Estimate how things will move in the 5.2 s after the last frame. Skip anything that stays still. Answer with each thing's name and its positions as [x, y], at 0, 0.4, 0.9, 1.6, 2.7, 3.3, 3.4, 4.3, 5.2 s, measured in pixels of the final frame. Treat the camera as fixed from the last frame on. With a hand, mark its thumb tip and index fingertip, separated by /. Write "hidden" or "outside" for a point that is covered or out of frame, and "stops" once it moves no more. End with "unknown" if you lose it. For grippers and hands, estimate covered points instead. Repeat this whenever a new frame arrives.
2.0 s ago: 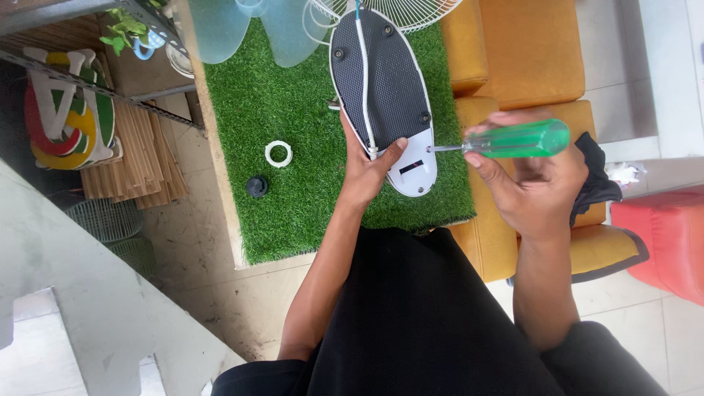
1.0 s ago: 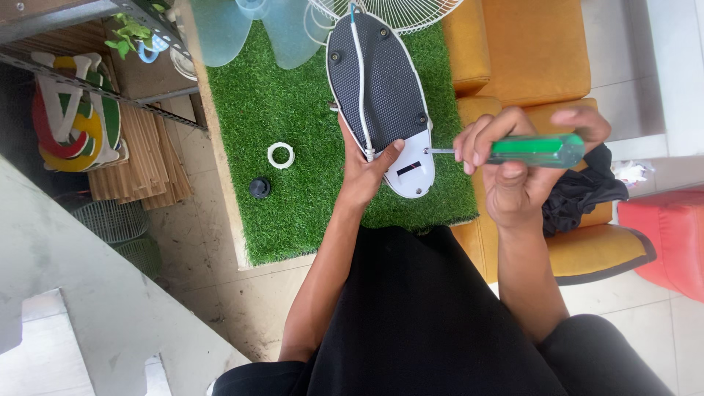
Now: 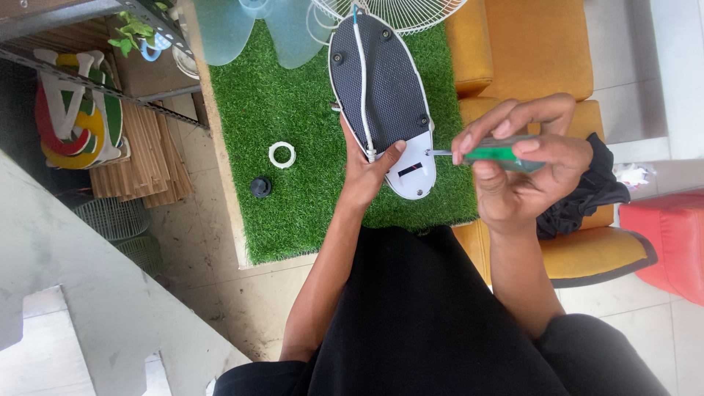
green-handled screwdriver: [492, 153] [494, 152] [495, 151] [498, 144] [497, 149] [506, 145] [504, 147] [514, 152] [479, 165]
left hand: [403, 144]/[353, 98] [403, 145]/[352, 98] [403, 144]/[351, 98] [403, 144]/[354, 97] [406, 143]/[353, 97] [402, 145]/[352, 98] [401, 145]/[350, 98] [403, 145]/[350, 99] [393, 149]/[337, 109]
right hand: [489, 167]/[530, 129] [484, 168]/[539, 135] [489, 165]/[560, 114] [524, 162]/[537, 114] [489, 164]/[537, 110] [493, 153]/[551, 112] [499, 150]/[567, 92] [469, 147]/[486, 129] [458, 158]/[459, 156]

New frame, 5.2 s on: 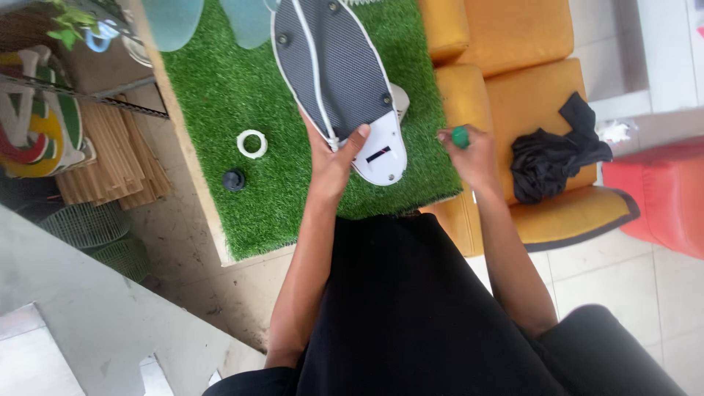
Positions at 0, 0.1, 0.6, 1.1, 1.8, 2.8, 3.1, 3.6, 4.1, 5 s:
green-handled screwdriver: [459, 137] [445, 147] [441, 149] [533, 146] [493, 161] [465, 187] [431, 206] [469, 177] [448, 180] [447, 186]
white fan body with dark oval base: [339, 77] [336, 77] [330, 79] [346, 69] [347, 66] stops
left hand: [367, 129]/[304, 90] [365, 130]/[303, 91] [360, 131]/[300, 96] [372, 121]/[317, 84] [373, 117]/[312, 79] [377, 114]/[313, 74] [375, 114]/[317, 74] [376, 114]/[320, 72] stops
right hand: [437, 132]/[438, 130] [428, 144]/[430, 142] [423, 149]/[425, 137] [567, 147]/[555, 129] [503, 161]/[512, 138] [472, 212]/[477, 162] [397, 213]/[418, 183] [460, 192]/[508, 152] [467, 197]/[509, 148] [442, 205]/[468, 163]

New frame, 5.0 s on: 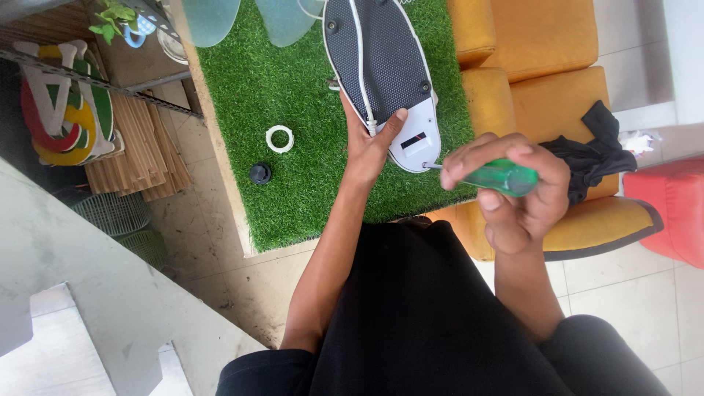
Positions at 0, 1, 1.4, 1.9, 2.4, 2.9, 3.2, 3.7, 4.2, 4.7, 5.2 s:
green-handled screwdriver: [486, 175] [489, 178] [489, 187] [515, 186] [529, 211] [512, 215] [523, 236] [502, 248] [507, 239] [502, 239] [505, 229]
white fan body with dark oval base: [383, 65] [383, 66] [379, 62] [368, 69] [393, 73] [394, 81] [398, 79] [394, 79] stops
small metal screw: [425, 165] [426, 166] [425, 163] [424, 160] [437, 171] [431, 180] [435, 179] [432, 183] stops
left hand: [404, 112]/[353, 72] [405, 114]/[354, 74] [403, 111]/[348, 75] [398, 112]/[337, 83] [418, 121]/[351, 82] [413, 127]/[354, 84] [407, 136]/[351, 83] [375, 117]/[350, 88] stops
right hand: [480, 194]/[508, 152] [472, 192]/[520, 171] [491, 201]/[518, 179] [504, 210]/[524, 207] [550, 232]/[553, 212] [532, 233]/[546, 227] [546, 244]/[569, 239] [511, 256]/[541, 241] [525, 247]/[561, 234] [504, 255]/[543, 243] [518, 238]/[545, 223]

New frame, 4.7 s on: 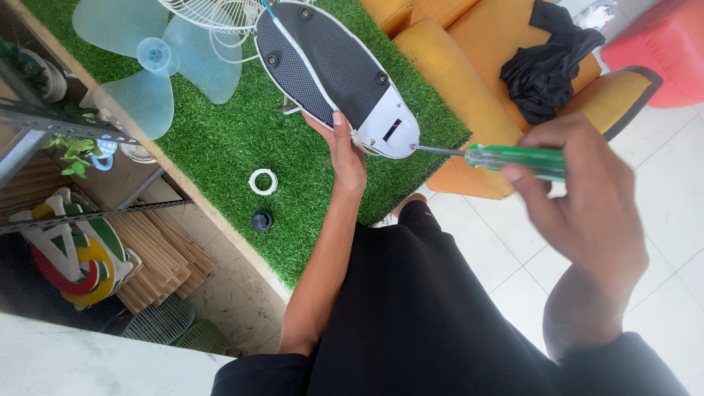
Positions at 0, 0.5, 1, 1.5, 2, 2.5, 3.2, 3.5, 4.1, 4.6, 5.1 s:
green-handled screwdriver: [495, 157] [492, 146] [495, 161] [509, 150] [516, 151] [542, 141] [480, 126] [482, 123] [541, 122] [468, 131] [435, 161]
small metal screw: [412, 146] [411, 146] [411, 148] [412, 145] [412, 144] [436, 133] [426, 114] hidden hidden hidden hidden
left hand: [335, 116]/[301, 103] [335, 117]/[300, 105] [335, 115]/[299, 104] [334, 115]/[301, 105] [335, 114]/[300, 104] [336, 115]/[302, 104] [335, 118]/[299, 113] [335, 118]/[299, 111] [343, 114]/[301, 103] [360, 115]/[301, 102] [363, 118]/[301, 100]
right hand: [505, 171]/[532, 141] [508, 148]/[523, 122] [507, 157]/[532, 131] [472, 150]/[483, 139] [486, 140]/[491, 148] [519, 129]/[524, 139] [480, 107]/[481, 107] [475, 105]/[477, 105] [522, 111]/[515, 126] [445, 122]/[452, 131] [406, 136]/[413, 144]

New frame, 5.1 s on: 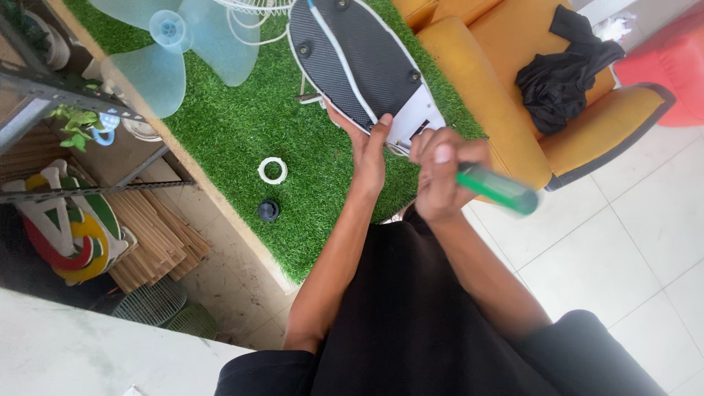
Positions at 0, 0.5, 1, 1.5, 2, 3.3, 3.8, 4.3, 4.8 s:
green-handled screwdriver: [471, 176] [471, 161] [468, 157] [464, 158] [457, 162] [443, 173] [460, 164] [462, 155] [449, 159]
right hand: [443, 148]/[448, 156] [445, 145]/[451, 148] [428, 170]/[431, 152] [416, 175]/[419, 134] [432, 169]/[533, 123] [473, 214]/[463, 190] [455, 181]/[481, 151] [479, 144]/[499, 116] [465, 166]/[474, 145]

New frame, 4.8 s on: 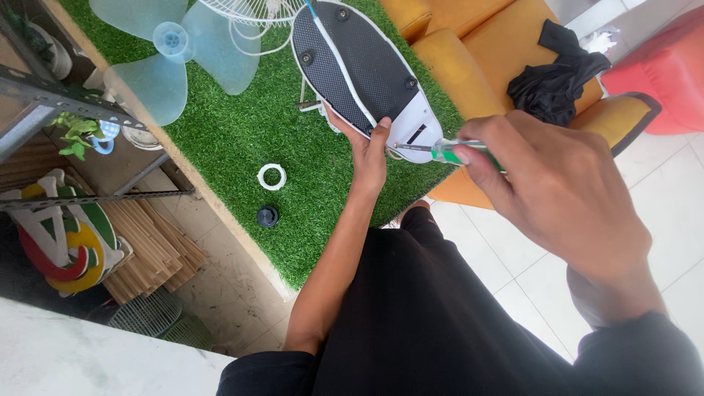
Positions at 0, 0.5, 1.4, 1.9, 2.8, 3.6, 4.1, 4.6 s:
green-handled screwdriver: [451, 152] [447, 176] [457, 169] [458, 150] [461, 162] [478, 169] [477, 171] [496, 204]
left hand: [384, 124]/[326, 97] [383, 123]/[324, 98] [396, 139]/[324, 101] stops
right hand: [466, 158]/[475, 137] [465, 206]/[445, 182] [461, 187]/[446, 156] [468, 180]/[466, 162] [452, 198]/[472, 151] [434, 169]/[449, 149] [397, 151]/[404, 141] [411, 152]/[422, 148]

